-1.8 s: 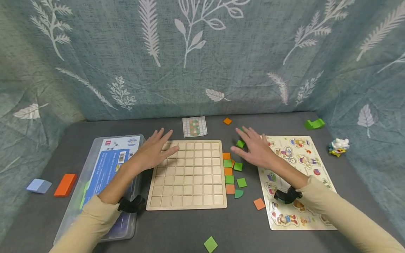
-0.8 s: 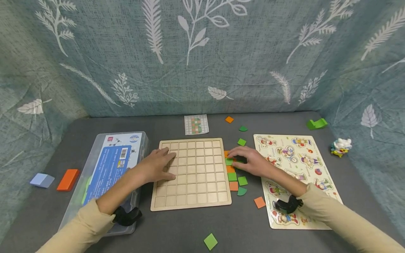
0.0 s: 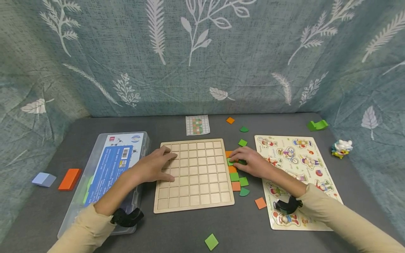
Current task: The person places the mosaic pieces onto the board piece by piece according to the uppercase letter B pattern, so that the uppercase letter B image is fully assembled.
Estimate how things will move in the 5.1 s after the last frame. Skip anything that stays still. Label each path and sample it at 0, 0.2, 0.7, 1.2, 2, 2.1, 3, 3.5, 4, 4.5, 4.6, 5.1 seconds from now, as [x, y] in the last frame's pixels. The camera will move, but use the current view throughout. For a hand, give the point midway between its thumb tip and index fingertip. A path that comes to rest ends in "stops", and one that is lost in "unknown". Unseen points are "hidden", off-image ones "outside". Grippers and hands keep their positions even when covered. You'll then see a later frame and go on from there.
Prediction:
light green square tile: [230, 162] [230, 161] [228, 158] [202, 154] [183, 154] [183, 154] [191, 154] stops
dark green quarter-circle tile: [244, 129] [244, 129] [244, 129] [244, 129] [244, 129] [244, 129] [244, 129] [244, 129] [242, 129] [243, 129] [242, 130] [233, 132]
right hand: [223, 163] [222, 163] [221, 161] [195, 155] [176, 155] [176, 155] [184, 156] [196, 144] [234, 129] [233, 132] [233, 132] [224, 134]

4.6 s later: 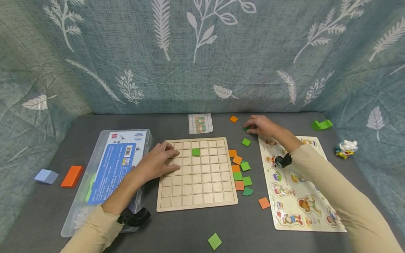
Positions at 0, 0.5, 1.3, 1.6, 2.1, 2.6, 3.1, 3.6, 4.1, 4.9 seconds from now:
dark green quarter-circle tile: [246, 129] [237, 131] [214, 148] [206, 152] stops
light green square tile: [246, 166] [246, 166] [246, 166] [246, 166] [246, 166] [246, 166] [246, 166] [245, 166] [241, 160] [186, 161]
right hand: [237, 131] [227, 133] [206, 145] [197, 149] [194, 149] [196, 153] [234, 162] [237, 168] [234, 164] [180, 163]

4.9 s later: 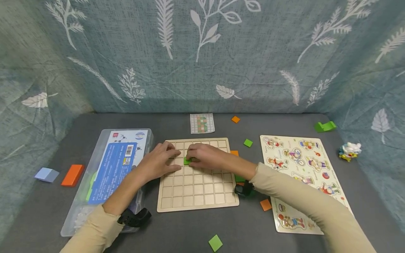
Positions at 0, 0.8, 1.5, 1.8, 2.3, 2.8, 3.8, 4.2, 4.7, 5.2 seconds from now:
orange square tile: hidden hidden [239, 161] [239, 161] [238, 159] [238, 155] [187, 152] stops
right hand: [181, 163] [206, 154] [232, 162] [230, 162] [231, 162] [227, 157] [180, 154] [181, 155] [195, 155] [225, 161]

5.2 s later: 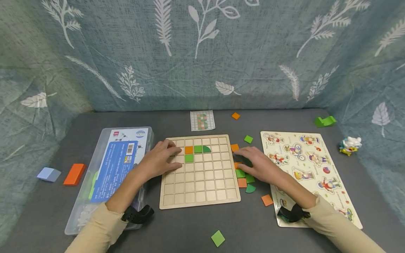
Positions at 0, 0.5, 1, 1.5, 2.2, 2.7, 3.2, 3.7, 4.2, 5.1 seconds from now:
orange square tile: [237, 166] [238, 166] [238, 166] [237, 161] [206, 167] [188, 167] stops
right hand: [226, 158] [230, 166] [231, 168] [230, 163] [201, 168] [183, 168] [182, 168] [212, 167] [233, 169] [232, 172]

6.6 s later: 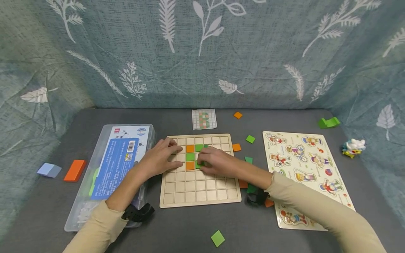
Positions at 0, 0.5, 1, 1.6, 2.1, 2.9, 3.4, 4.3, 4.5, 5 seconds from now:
dark green quarter-circle tile: hidden hidden [240, 175] [242, 178] [239, 172] [220, 161] [215, 162] [208, 164] stops
right hand: [192, 167] [199, 166] [232, 174] [230, 179] [226, 171] [207, 164] [203, 163] [200, 163] [201, 161] [200, 167]

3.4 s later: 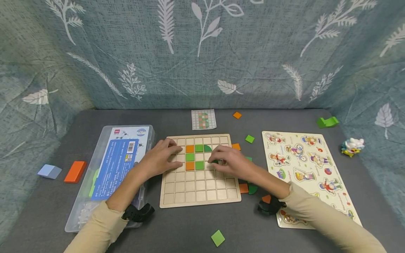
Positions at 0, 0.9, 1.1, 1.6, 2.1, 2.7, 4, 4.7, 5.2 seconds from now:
orange square tile: [237, 115] [237, 115] [237, 115] [237, 115] [237, 115] [237, 115] [232, 119] [210, 154] [207, 156]
right hand: [202, 163] [199, 163] [201, 161] [200, 167] [212, 137] [229, 115] [223, 122] [201, 155] [200, 159]

